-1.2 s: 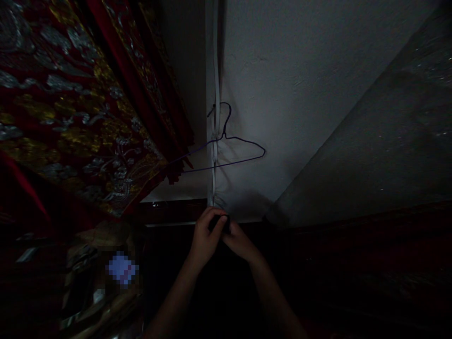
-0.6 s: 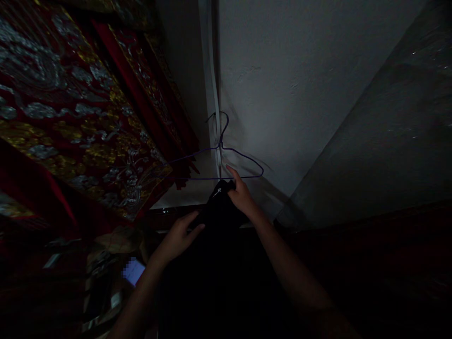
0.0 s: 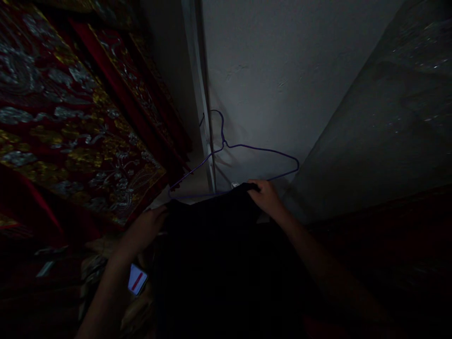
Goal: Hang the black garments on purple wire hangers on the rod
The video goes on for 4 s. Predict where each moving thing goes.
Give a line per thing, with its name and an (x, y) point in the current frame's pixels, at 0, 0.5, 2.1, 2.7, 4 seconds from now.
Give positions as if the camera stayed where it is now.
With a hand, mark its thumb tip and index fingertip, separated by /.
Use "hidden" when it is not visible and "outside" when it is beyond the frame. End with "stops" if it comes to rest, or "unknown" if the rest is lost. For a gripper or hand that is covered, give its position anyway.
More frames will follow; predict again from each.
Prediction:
black garment: (212, 254) (216, 255) (223, 243) (237, 255) (216, 235)
purple wire hanger: (227, 160) (230, 163) (215, 159) (223, 178) (209, 151)
left hand: (170, 215)/(173, 212) (170, 191)/(172, 196) (164, 171)/(162, 173) (184, 184)/(196, 173) (197, 222)/(202, 200)
right hand: (249, 190)/(247, 195) (245, 196)/(245, 200) (281, 167)/(259, 176) (266, 226)/(259, 213) (270, 152)/(264, 159)

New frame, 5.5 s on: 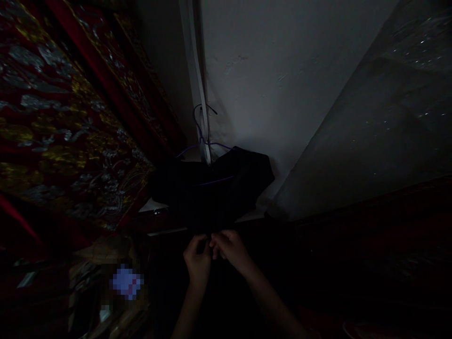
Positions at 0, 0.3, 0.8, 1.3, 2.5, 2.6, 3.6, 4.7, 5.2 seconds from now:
black garment: (213, 221) (212, 222) (208, 228) (214, 232) (208, 231) (202, 225) (197, 228) (210, 257) (211, 259)
left hand: (208, 240)/(209, 240) (211, 240)/(212, 242) (210, 230)/(209, 224) (201, 182)/(206, 180) (185, 178)/(186, 178) (169, 169)/(170, 170) (149, 202)/(150, 215) (202, 241)/(203, 234) (173, 235)/(175, 242)
right hand: (210, 232)/(211, 245) (214, 222)/(212, 233) (218, 182)/(213, 195) (215, 185)/(212, 198) (207, 190)/(212, 197) (208, 193)/(212, 202) (209, 218)/(215, 226) (214, 176)/(207, 170) (223, 185)/(228, 193)

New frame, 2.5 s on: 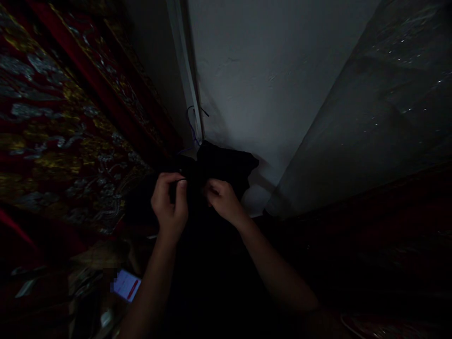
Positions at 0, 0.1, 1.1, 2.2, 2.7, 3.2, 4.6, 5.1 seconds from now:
black garment: (205, 231) (198, 225) (195, 229) (209, 257) (209, 258) (201, 258) (209, 236) (192, 260)
purple wire hanger: (197, 145) (197, 145) (197, 145) (197, 145) (197, 145) (204, 162) (195, 152) (159, 194)
left hand: (179, 180)/(181, 180) (163, 172)/(165, 173) (146, 206)/(147, 218) (200, 242)/(201, 234) (172, 237)/(174, 244) (161, 193)/(167, 190) (161, 167)/(165, 171) (169, 170)/(175, 181)
right hand: (203, 191)/(208, 198) (204, 194)/(208, 203) (206, 219)/(213, 226) (210, 177)/(203, 171) (219, 185)/(224, 193) (211, 189)/(219, 198) (272, 146)/(247, 154) (219, 210)/(209, 192)

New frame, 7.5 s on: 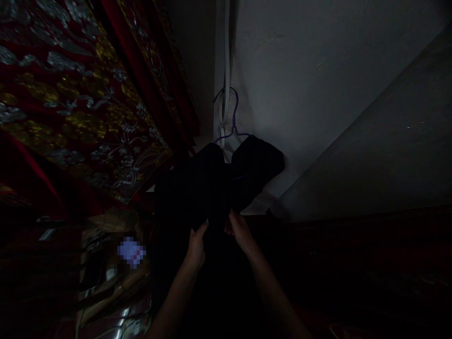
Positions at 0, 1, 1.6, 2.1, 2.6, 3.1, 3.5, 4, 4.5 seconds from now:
black garment: (215, 217) (216, 214) (222, 211) (222, 213) (227, 229) (207, 216) (215, 237) (230, 254) (217, 244)
right hand: (228, 208)/(225, 224) (223, 222)/(225, 234) (224, 222)/(225, 231) (237, 159)/(231, 168) (233, 168)/(231, 180) (225, 205)/(224, 215) (223, 216)/(223, 209) (233, 187)/(230, 189) (249, 173)/(257, 184)

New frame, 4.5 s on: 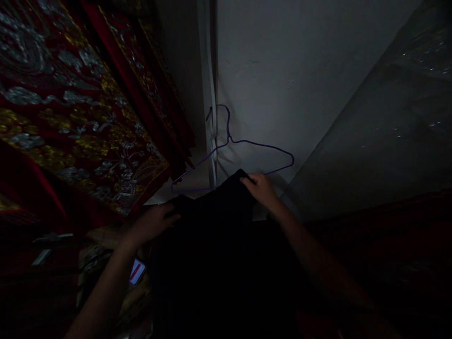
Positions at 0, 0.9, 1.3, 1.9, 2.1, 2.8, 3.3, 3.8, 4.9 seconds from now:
black garment: (215, 250) (232, 239) (231, 233) (240, 235) (218, 267) (212, 229) (225, 225) (219, 214) (216, 230)
purple wire hanger: (230, 156) (220, 154) (220, 152) (227, 150) (217, 191) (203, 144) (213, 150) stops
right hand: (241, 179)/(249, 189) (281, 156)/(273, 164) unknown

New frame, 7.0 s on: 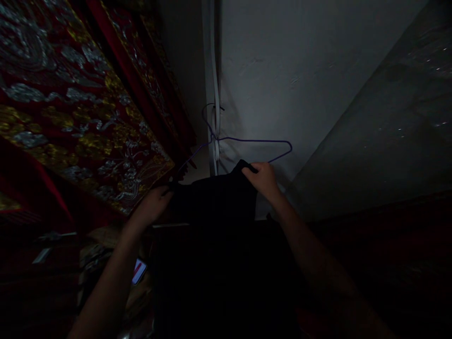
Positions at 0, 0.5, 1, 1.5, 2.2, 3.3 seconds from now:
black garment: (215, 240) (215, 240) (211, 240) (212, 244) (222, 240) (232, 227)
left hand: (174, 193)/(175, 197) (174, 187)/(167, 197) (179, 164)/(179, 158) unknown
right hand: (245, 169)/(253, 178) (242, 173)/(251, 181) (236, 178)/(241, 187) (239, 174)/(244, 183) (265, 170)/(258, 167) (310, 152)/(274, 159)

